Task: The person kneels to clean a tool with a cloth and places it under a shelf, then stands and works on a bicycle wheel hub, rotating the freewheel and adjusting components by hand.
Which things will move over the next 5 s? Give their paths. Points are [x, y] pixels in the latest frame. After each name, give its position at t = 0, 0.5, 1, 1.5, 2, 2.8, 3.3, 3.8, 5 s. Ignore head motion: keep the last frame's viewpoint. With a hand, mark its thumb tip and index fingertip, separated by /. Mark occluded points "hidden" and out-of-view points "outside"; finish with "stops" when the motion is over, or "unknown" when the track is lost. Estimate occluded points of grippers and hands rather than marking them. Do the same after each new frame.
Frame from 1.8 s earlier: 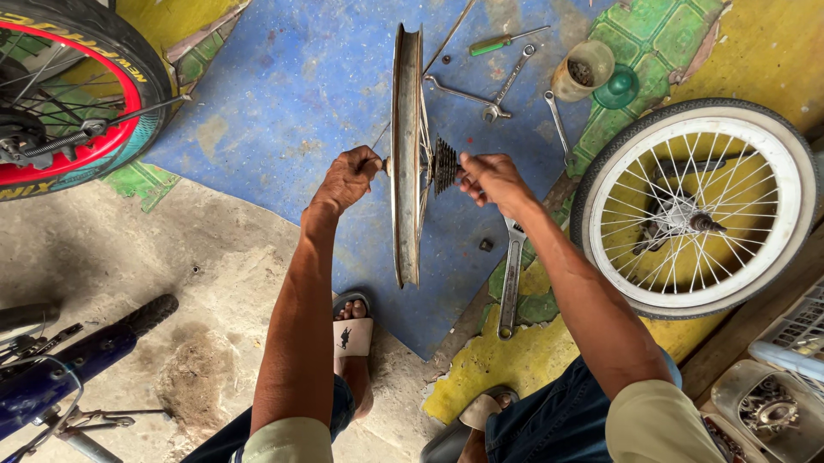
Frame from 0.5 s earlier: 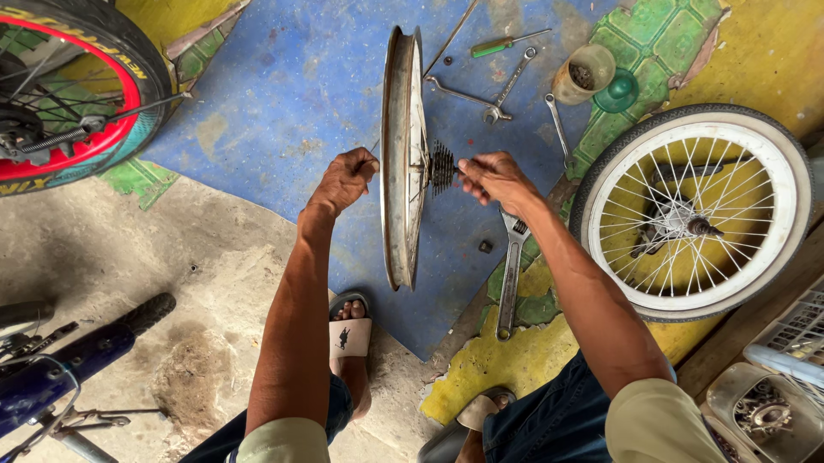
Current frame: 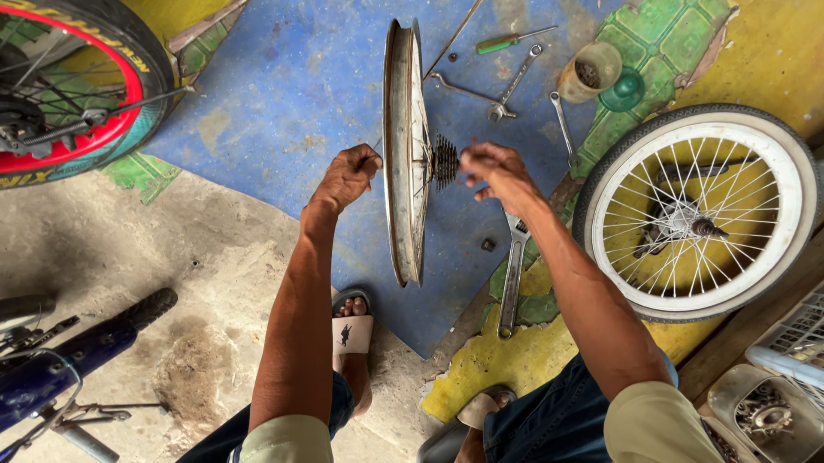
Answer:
left hand: [378, 161]/[380, 171] [376, 162]/[379, 172] [381, 160]/[380, 171] [379, 161]/[383, 171] [387, 164]/[387, 169] [403, 170]/[394, 183] [405, 164]/[393, 168] [405, 160]/[395, 159] [392, 157]/[388, 159]

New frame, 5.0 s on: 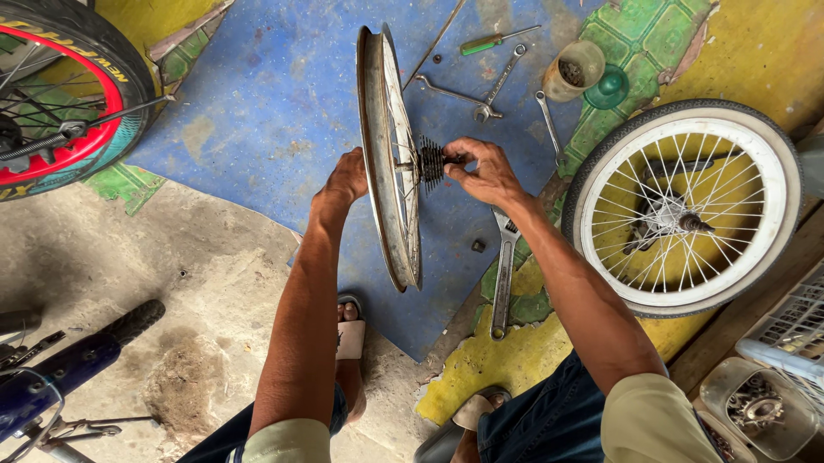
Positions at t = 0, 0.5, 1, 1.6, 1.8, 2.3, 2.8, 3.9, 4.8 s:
right hand: [443, 167]/[440, 151] [444, 162]/[442, 157] [449, 164]/[448, 162] [455, 150]/[454, 164] [454, 156]/[452, 158] [457, 152]/[456, 159] [457, 152]/[457, 162] [460, 150]/[459, 165] [459, 157]/[453, 154]

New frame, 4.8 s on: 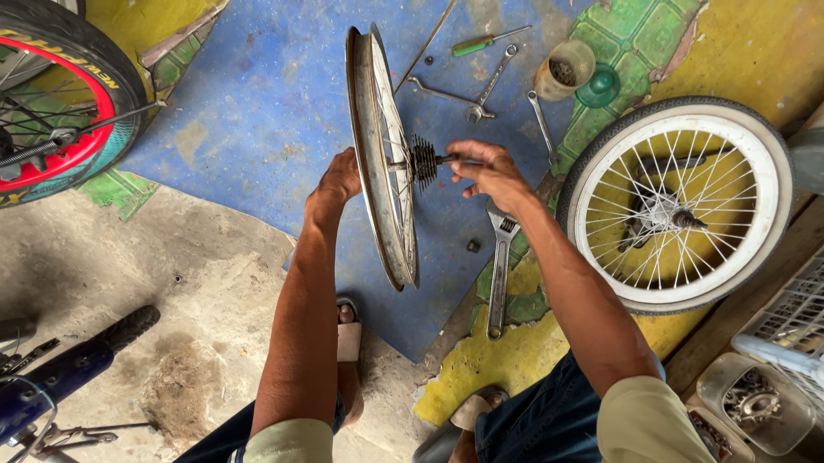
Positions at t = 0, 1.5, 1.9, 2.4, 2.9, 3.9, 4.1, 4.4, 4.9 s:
bare metal bicycle wheel with freewheel: [386, 158] [389, 157] [385, 157] [385, 158] [392, 156] [402, 155] stops
left hand: [377, 152]/[369, 158] [380, 154]/[369, 156] [376, 157]/[371, 158] [381, 161]/[373, 160] [382, 154]/[374, 169] [388, 156]/[377, 174] [391, 156]/[376, 178] [391, 153]/[373, 173] [385, 155]/[371, 171]
right hand: [451, 157]/[445, 155] [447, 149]/[451, 167] [449, 152]/[449, 156] [446, 149]/[449, 161] [449, 147]/[449, 160] [459, 156]/[458, 157] [463, 150]/[460, 150] [478, 126]/[467, 140] [491, 127]/[481, 128]

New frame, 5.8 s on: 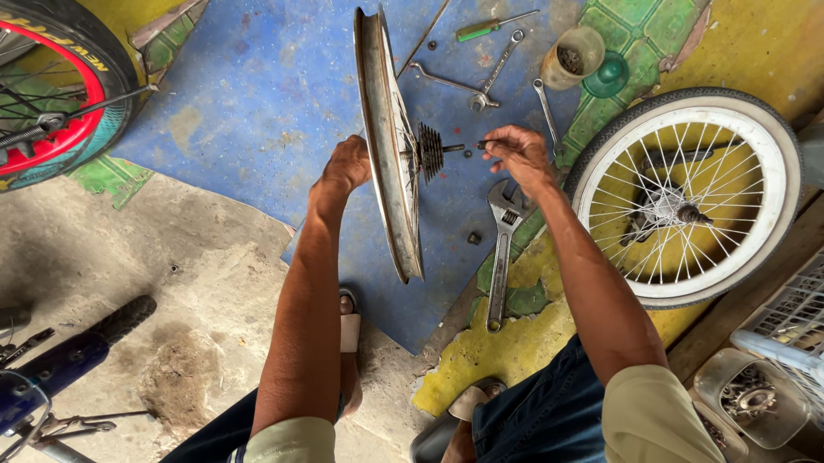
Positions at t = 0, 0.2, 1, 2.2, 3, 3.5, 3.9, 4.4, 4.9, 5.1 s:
small dark freewheel remover socket: [474, 238] [474, 238] [474, 238] [463, 145] [452, 151] stops
small dark axle spacer: [484, 144] [492, 149] [451, 162] stops
left hand: [380, 144]/[373, 158] [380, 150]/[370, 161] [375, 145]/[371, 161] [377, 145]/[370, 152] [379, 148]/[374, 161] [378, 142]/[372, 152] [353, 130]/[345, 143] [376, 150]/[370, 156] [388, 142]/[375, 161] [391, 144]/[376, 164]
right hand: [485, 143]/[482, 135] [492, 143]/[490, 137] [503, 127]/[501, 141] [461, 140]/[465, 132] [450, 150]/[447, 148] [444, 150]/[442, 137] stops

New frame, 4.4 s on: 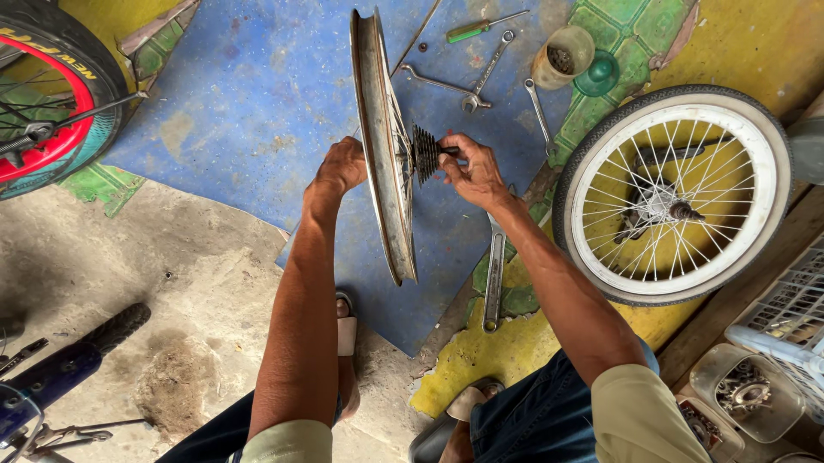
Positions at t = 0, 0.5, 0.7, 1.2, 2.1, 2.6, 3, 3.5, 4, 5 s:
bare metal bicycle wheel with freewheel: [389, 149] [390, 148] [391, 149] [387, 148] [388, 146] [405, 151] [410, 155] [418, 163] [414, 168] [426, 160]
large adjustable wrench: [494, 262] [494, 262] [494, 262] [494, 262] [523, 261] [520, 244] [517, 232] [513, 231] [514, 253] hidden
left hand: [369, 153]/[363, 158] [380, 145]/[368, 163] [383, 146]/[369, 166] [366, 154]/[364, 158] [380, 153]/[368, 161] [394, 147]/[376, 161] [402, 154]/[383, 165] [411, 162]/[387, 171] [406, 165]/[385, 173] [412, 160]/[399, 175]
right hand: [436, 152]/[434, 141] [438, 153]/[434, 139] [437, 153]/[432, 137] [443, 155]/[445, 135] [503, 228]/[510, 232] [505, 219]/[512, 220] [502, 214]/[510, 214] [510, 221]/[511, 210] [486, 220]/[490, 206] [467, 179]/[476, 180]

